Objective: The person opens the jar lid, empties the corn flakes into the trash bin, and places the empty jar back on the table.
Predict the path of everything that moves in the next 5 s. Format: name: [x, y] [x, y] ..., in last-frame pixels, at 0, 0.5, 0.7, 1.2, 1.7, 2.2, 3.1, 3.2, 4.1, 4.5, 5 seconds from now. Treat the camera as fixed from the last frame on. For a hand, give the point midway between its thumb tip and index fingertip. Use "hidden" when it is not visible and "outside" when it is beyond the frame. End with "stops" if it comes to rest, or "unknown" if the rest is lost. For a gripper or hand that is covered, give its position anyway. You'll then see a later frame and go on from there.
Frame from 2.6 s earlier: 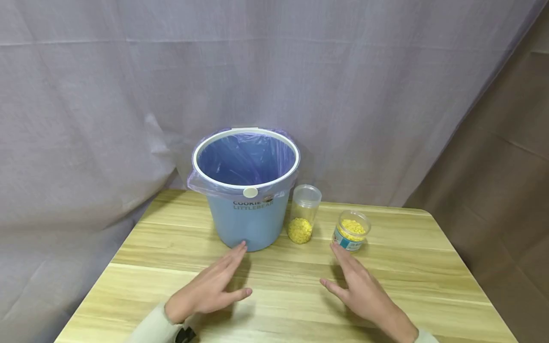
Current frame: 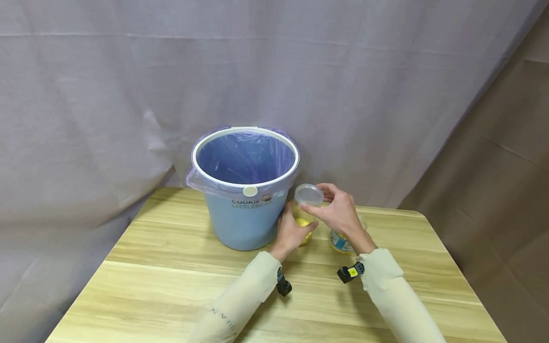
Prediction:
tall clear plastic jar of corn flakes: [305, 216] [302, 230] [294, 233] [278, 248] [270, 255] [269, 258] stops
round clear plastic lid: [309, 195] [310, 210] [309, 218] [301, 243] [294, 253] [293, 257] stops
left hand: [315, 209] [316, 226] [308, 232] [291, 248] [280, 256] [278, 258] stops
right hand: [317, 197] [320, 211] [318, 220] [308, 243] [301, 255] [300, 258] [299, 259] [299, 259] [299, 261] [303, 255] [302, 255]

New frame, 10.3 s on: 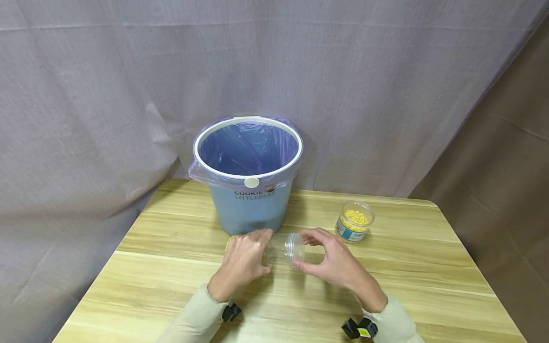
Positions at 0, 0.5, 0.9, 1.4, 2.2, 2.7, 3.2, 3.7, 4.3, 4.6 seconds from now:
round clear plastic lid: [295, 249] [295, 250] [295, 250] [295, 249] [299, 248] [313, 242] [325, 245] [326, 259] [327, 264] [326, 263]
right hand: [305, 248] [305, 249] [306, 246] [304, 248] [309, 248] [323, 242] [334, 245] [335, 257] [334, 264] [334, 258]

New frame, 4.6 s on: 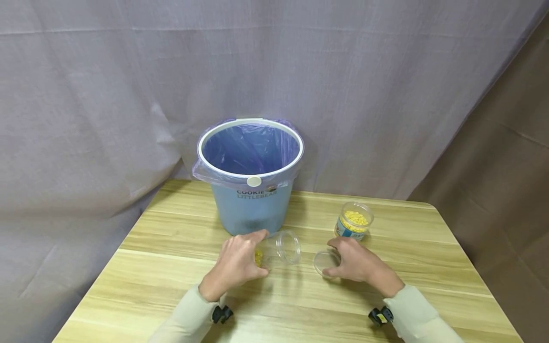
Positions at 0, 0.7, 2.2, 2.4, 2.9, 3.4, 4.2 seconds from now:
tall clear plastic jar of corn flakes: [269, 253] [270, 246] [285, 252] [286, 254] [300, 253] [321, 238] [342, 172]
left hand: [277, 250] [287, 246] [303, 244] [300, 248] [271, 248] [215, 214] [214, 144]
right hand: [334, 258] [310, 254] [292, 251] [293, 251] [305, 252] [327, 238] [348, 176]

